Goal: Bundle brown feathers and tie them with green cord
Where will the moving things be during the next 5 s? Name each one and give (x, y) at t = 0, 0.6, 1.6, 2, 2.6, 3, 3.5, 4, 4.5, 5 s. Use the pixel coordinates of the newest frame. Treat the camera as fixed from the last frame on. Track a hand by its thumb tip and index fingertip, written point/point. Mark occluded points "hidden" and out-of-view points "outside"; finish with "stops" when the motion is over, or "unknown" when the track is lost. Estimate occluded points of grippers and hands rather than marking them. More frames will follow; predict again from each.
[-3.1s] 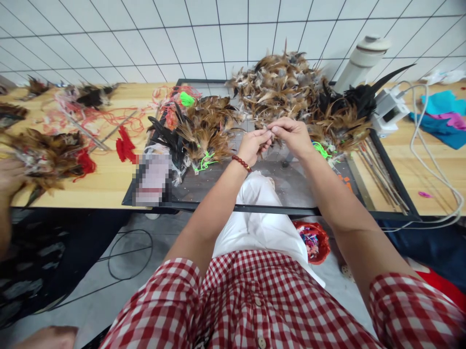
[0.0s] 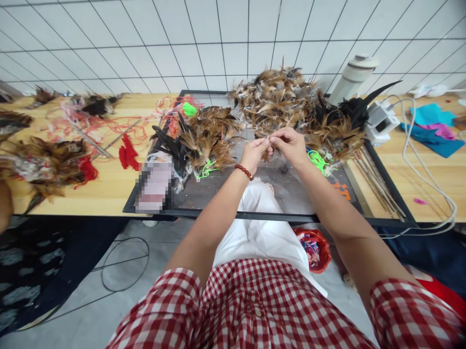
small bunch of brown feathers: (267, 150) (269, 147) (261, 144) (260, 144) (235, 140) (236, 140) (241, 140) (247, 141) (264, 148) (267, 145)
left hand: (274, 137)/(271, 145) (270, 138)/(270, 146) (262, 130)/(263, 133) (260, 130)/(260, 135) (226, 130)/(233, 135) (229, 132)/(235, 136) (235, 127)/(241, 136) (246, 129)/(249, 137) (269, 134)/(267, 139) (270, 137)/(269, 144)
right hand: (267, 138)/(271, 140) (272, 134)/(271, 137) (261, 134)/(270, 134) (262, 133)/(274, 134) (266, 132)/(264, 132) (265, 129)/(261, 129) (281, 145)/(276, 144) (267, 153)/(267, 155) (268, 149)/(271, 152) (268, 149)/(271, 151)

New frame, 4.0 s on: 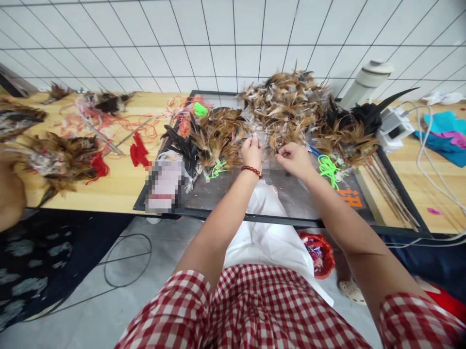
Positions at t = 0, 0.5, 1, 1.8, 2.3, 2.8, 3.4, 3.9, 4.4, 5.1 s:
small bunch of brown feathers: (257, 144) (274, 151) (277, 149) (278, 151) (281, 151) (282, 152) (281, 152) (281, 149) (282, 156) (271, 148)
left hand: (257, 132)/(259, 140) (280, 137)/(278, 143) (280, 141)/(279, 148) unknown
right hand: (276, 157)/(277, 159) (279, 153)/(281, 156) (278, 153)/(281, 155) (287, 143)/(289, 145) (283, 143)/(282, 142) (283, 148)/(281, 140) (288, 144)/(282, 139) (288, 142)/(280, 135) (286, 142)/(286, 146) (296, 162)/(298, 163)

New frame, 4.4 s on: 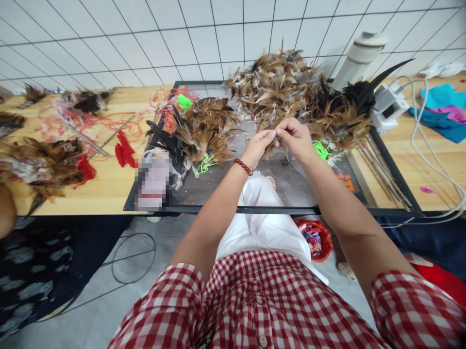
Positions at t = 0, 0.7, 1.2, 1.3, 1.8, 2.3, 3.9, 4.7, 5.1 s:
small bunch of brown feathers: (271, 144) (260, 138) (263, 144) (263, 143) (265, 145) (269, 140) (254, 135) (249, 136) (259, 137)
left hand: (282, 131)/(277, 141) (257, 120)/(258, 127) (263, 127)/(266, 128) (262, 128)/(265, 128) (268, 126)/(268, 134) (270, 126)/(267, 136) (251, 118)/(252, 128) (243, 123)/(247, 130) (257, 127)/(259, 134)
right hand: (273, 129)/(275, 134) (288, 150)/(290, 151) (270, 145)/(274, 147) (268, 144)/(273, 145) (269, 129)/(274, 135) (279, 133)/(276, 132) unknown

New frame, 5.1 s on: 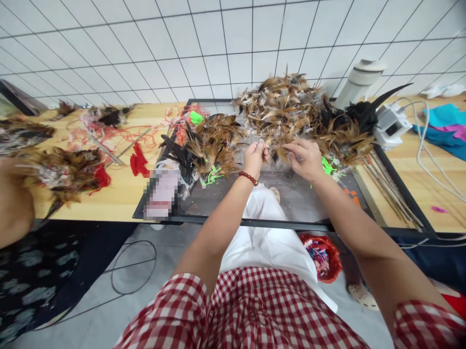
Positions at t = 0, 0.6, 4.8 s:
small bunch of brown feathers: (265, 152) (274, 155) hidden
left hand: (263, 144)/(265, 150) (280, 147)/(277, 157) (302, 139)/(304, 144)
right hand: (290, 153)/(282, 149) (279, 149)/(272, 143) (286, 143)/(284, 148)

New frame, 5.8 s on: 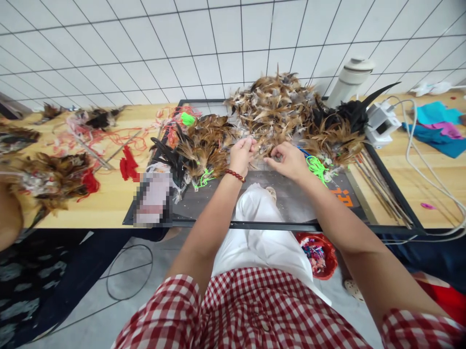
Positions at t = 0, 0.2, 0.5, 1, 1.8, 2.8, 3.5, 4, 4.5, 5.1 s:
small bunch of brown feathers: (255, 149) (254, 148) (257, 154) (263, 151) (266, 150) (267, 154) (269, 155) (272, 158) (271, 160) (249, 146)
left hand: (257, 134)/(256, 143) (255, 135)/(255, 143) (259, 140)/(258, 147) (262, 138)/(262, 146) (262, 137)/(265, 144) (271, 144)/(268, 154) (273, 144)/(271, 155) (277, 146)/(275, 156) (282, 150)/(277, 160) (247, 128)/(250, 139)
right hand: (264, 159)/(272, 159) (268, 157)/(272, 160) (265, 155)/(267, 159) (275, 143)/(276, 144) (275, 142)/(277, 143) (271, 149)/(273, 147) (271, 147)/(273, 148) (273, 147)/(276, 149) (274, 148)/(275, 151) (262, 168)/(258, 165)

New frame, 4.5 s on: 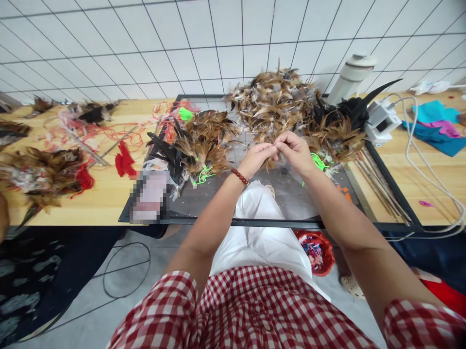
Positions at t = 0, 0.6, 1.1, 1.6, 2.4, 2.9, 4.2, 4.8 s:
small bunch of brown feathers: (271, 158) (249, 143) (259, 156) (260, 155) (269, 159) (265, 157) (255, 146) (241, 143)
left hand: (283, 148)/(277, 158) (247, 125)/(250, 136) (263, 137)/(261, 146) (260, 137)/(258, 144) (277, 145)/(273, 153) (274, 144)/(268, 155) (256, 127)/(254, 143) (237, 125)/(239, 136)
right hand: (275, 145)/(276, 149) (262, 167)/(258, 164) (280, 139)/(279, 141) (270, 146)/(270, 140) (272, 147)/(270, 147) (271, 151)/(267, 139) (354, 211)/(367, 224) (282, 191)/(275, 192)

